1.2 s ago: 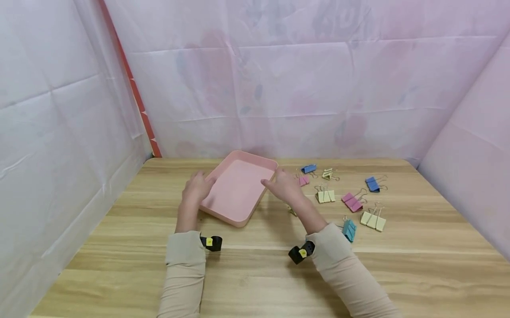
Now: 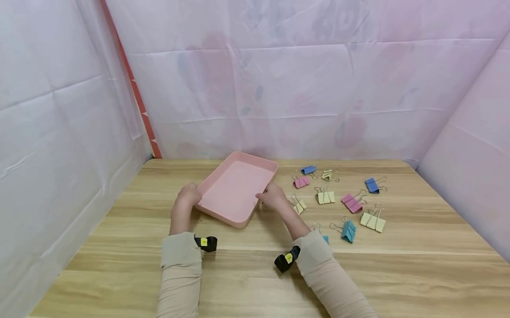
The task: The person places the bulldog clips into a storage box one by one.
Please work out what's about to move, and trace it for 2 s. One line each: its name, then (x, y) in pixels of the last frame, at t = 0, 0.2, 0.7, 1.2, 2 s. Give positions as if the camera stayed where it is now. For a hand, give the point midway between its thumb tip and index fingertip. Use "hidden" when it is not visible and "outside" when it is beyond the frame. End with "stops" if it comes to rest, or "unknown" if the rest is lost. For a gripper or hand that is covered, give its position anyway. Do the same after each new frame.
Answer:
right hand: (266, 194) (266, 194) (267, 195) (265, 191) (279, 169)

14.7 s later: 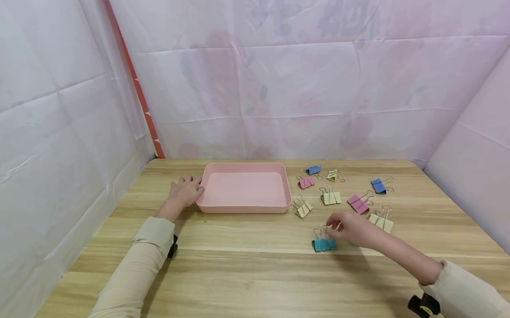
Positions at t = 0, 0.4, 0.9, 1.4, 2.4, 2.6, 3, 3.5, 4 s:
teal bulldog clip: (324, 245) (324, 245) (323, 244) (322, 244) (314, 233) (313, 231) (310, 226) (308, 218) (304, 212)
right hand: (337, 235) (336, 243) (335, 243) (335, 243) (326, 232) (325, 229) (322, 225) (321, 217) (317, 210)

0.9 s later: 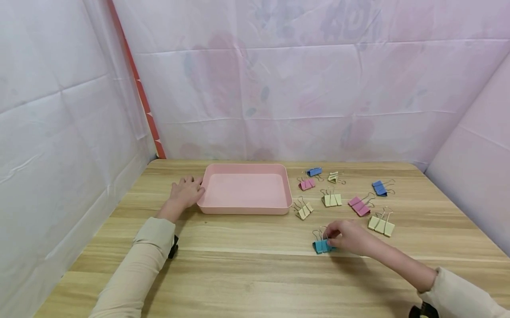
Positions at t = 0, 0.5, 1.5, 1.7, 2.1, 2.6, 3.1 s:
teal bulldog clip: (324, 246) (323, 246) (315, 235) (313, 233) (311, 228) (309, 220) (305, 213)
right hand: (336, 245) (335, 244) (327, 234) (326, 231) (323, 226) (322, 218) (318, 211)

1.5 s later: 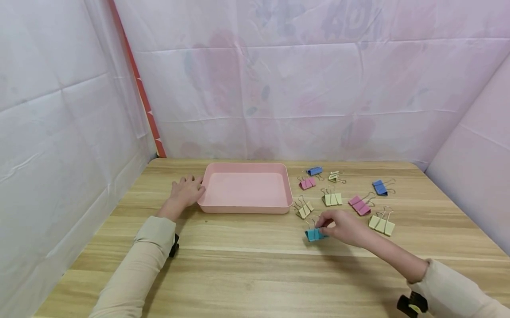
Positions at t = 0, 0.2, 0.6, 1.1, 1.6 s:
teal bulldog clip: (316, 234) (314, 232) (311, 227) (309, 219) (305, 212)
right hand: (328, 233) (326, 230) (323, 226) (322, 218) (319, 210)

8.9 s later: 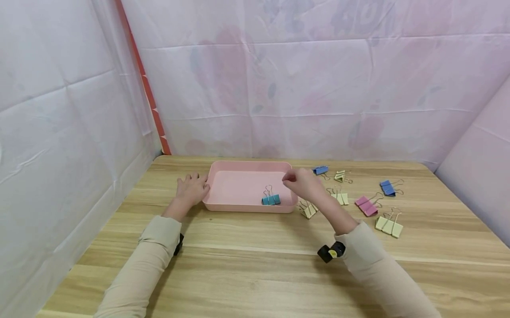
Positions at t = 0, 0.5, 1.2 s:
right hand: (292, 183) (306, 180) unknown

